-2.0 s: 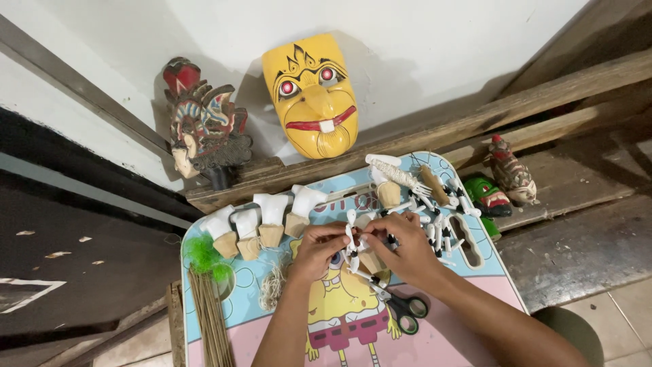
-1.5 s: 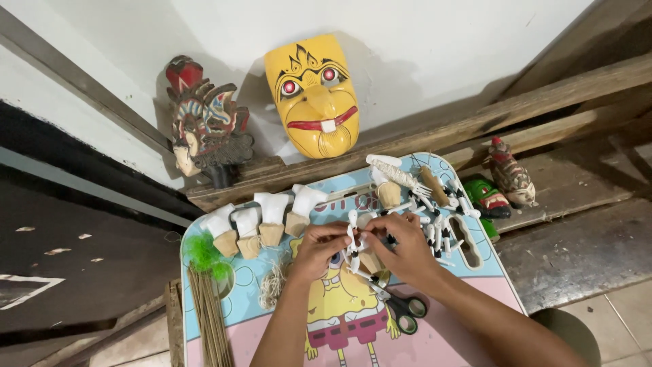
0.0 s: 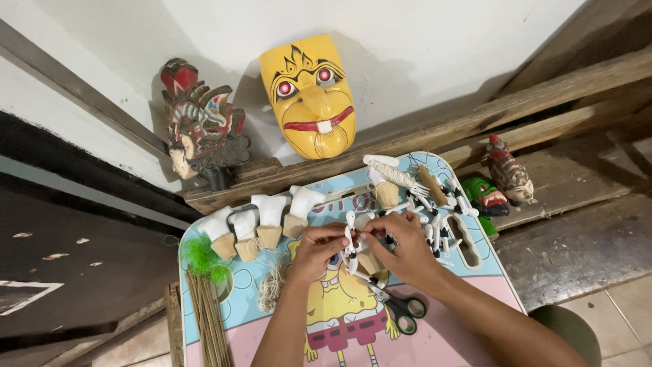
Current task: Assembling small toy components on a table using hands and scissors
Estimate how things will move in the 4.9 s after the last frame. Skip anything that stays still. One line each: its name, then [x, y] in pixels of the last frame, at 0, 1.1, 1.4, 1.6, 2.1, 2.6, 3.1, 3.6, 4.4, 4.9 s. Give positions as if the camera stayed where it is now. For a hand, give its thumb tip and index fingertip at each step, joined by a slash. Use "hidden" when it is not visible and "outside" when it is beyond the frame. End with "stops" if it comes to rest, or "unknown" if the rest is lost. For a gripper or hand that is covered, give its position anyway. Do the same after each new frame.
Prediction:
left hand: [352, 244]/[353, 236] [352, 243]/[353, 235] [352, 243]/[353, 236] [352, 244]/[352, 235] [350, 242]/[347, 234] [350, 241]/[347, 235] [347, 236]/[345, 229] [339, 235]/[341, 232] [349, 241]/[341, 233] [346, 242]/[335, 236]
right hand: [364, 234]/[364, 230] [364, 235]/[364, 233] [363, 234]/[361, 229] [361, 233]/[358, 228] [363, 233]/[361, 230] [360, 236]/[361, 231] [358, 247]/[358, 237] stops

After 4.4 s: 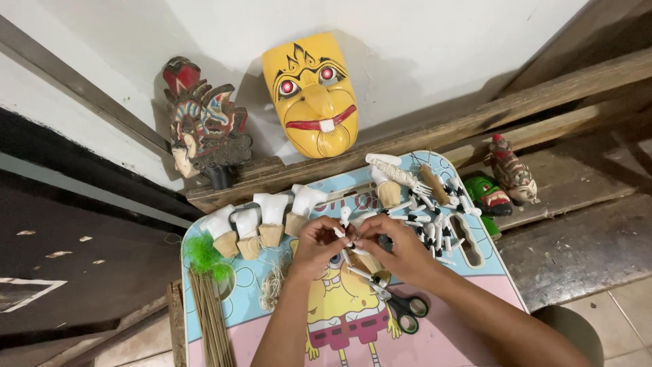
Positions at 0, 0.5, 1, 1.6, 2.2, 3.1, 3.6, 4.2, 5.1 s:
right hand: [358, 243]/[357, 231] [357, 247]/[354, 236] [367, 234]/[359, 230] [359, 236]/[355, 232] [357, 236]/[354, 231] [357, 236]/[352, 234] [383, 229]/[379, 230] [369, 236]/[363, 235] [358, 237]/[350, 231]

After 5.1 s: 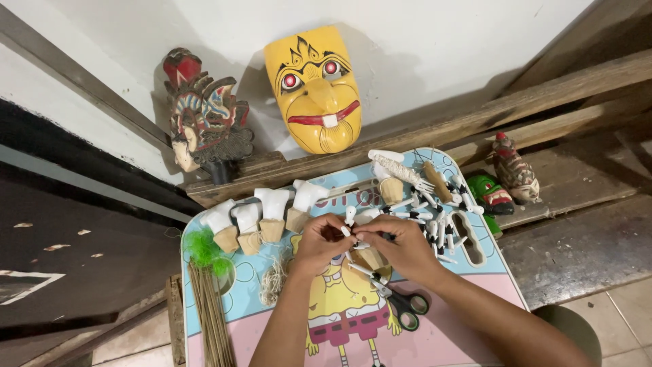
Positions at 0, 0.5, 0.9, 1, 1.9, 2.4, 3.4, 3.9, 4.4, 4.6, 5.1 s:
left hand: [355, 240]/[344, 233] [355, 240]/[343, 233] [357, 240]/[345, 234] [357, 241]/[345, 235] [357, 241]/[346, 234] [353, 239]/[342, 232] [355, 235]/[347, 227] [354, 231]/[354, 220] [360, 236]/[357, 222] stops
right hand: [360, 235]/[353, 228] [363, 238]/[355, 228] [386, 233]/[383, 227] [380, 239]/[381, 234] [373, 245]/[374, 242] [364, 234]/[360, 228] [365, 230]/[359, 224] [370, 223]/[365, 213] [371, 223]/[366, 213] [369, 223]/[362, 215] [367, 225]/[365, 220]

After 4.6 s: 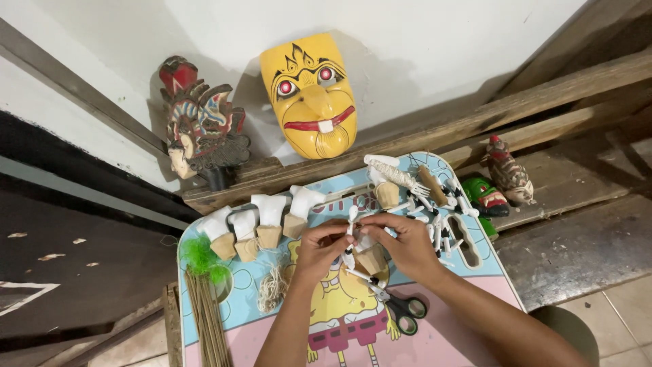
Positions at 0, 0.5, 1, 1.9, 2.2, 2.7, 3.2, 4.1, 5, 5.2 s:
right hand: [366, 228]/[358, 219] [363, 229]/[362, 224] [360, 232]/[363, 228] [359, 232]/[361, 229] [358, 233]/[359, 230] [356, 233]/[355, 229] [357, 234]/[356, 230] [357, 243]/[355, 229] [354, 241]/[352, 235] [357, 239]/[355, 230]

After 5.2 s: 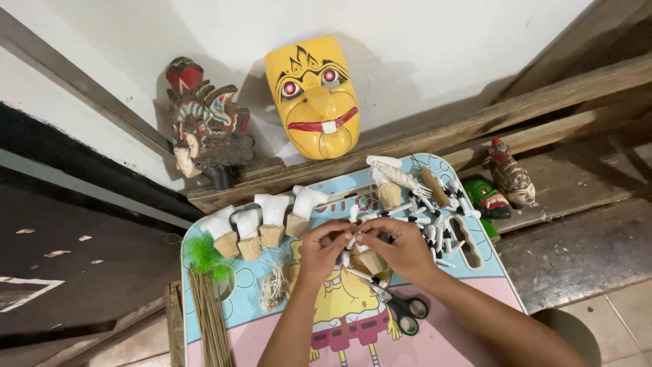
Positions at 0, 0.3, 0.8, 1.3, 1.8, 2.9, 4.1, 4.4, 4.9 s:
white jointed puppet arm with black band: [351, 238] [351, 239] [352, 240] [352, 242] [352, 242] [351, 237] [341, 234] stops
thin metal tool: [348, 192] [348, 192] [348, 192] [348, 192] [348, 192] [348, 192] [348, 192] [345, 198] [342, 205]
left hand: [353, 236]/[353, 229] [355, 237]/[354, 232] [354, 238]/[353, 234] [353, 240]/[353, 237] [353, 241]/[352, 237] [350, 236]/[348, 237] [343, 227]/[342, 229] stops
right hand: [359, 240]/[357, 232] [358, 238]/[358, 232] [357, 239]/[357, 233] [357, 240]/[356, 234] [358, 241]/[357, 235] [358, 241]/[355, 230] [382, 212]/[375, 197] [370, 203]/[372, 200] [369, 204]/[375, 204]

